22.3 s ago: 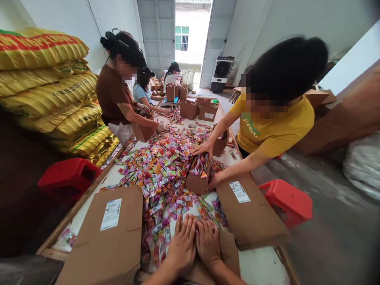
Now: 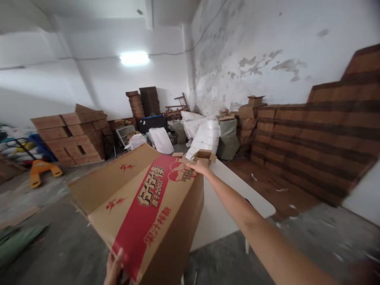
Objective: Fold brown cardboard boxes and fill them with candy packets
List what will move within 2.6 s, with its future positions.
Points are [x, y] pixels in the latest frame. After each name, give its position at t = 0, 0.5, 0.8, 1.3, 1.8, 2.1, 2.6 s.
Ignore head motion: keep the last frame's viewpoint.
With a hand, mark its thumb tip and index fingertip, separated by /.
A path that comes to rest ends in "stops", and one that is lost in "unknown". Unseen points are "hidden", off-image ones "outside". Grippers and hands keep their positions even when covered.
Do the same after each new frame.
large cardboard carton with red printed band: [148, 210] [183, 193] [203, 184] [234, 169] [229, 185] [229, 183] [230, 181]
black utility knife: hidden [263, 196] [262, 190] [275, 196] [267, 211] [261, 208] [259, 210]
right hand: [187, 166]/[197, 165] [271, 197]/[269, 199] [265, 194]/[265, 193] [277, 197]/[271, 200] [271, 214]/[268, 217] [265, 211]/[262, 214] [262, 212]/[258, 213]

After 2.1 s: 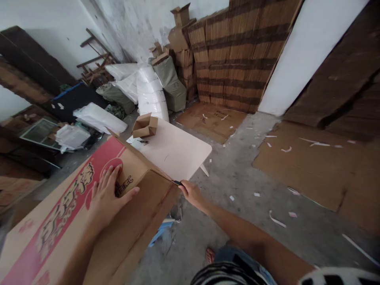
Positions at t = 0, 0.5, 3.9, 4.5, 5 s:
large cardboard carton with red printed band: [86, 224] [91, 214] outside outside outside
black utility knife: [179, 184] [178, 186] outside outside outside
right hand: [180, 187]/[181, 188] [179, 188]/[178, 188] outside outside outside

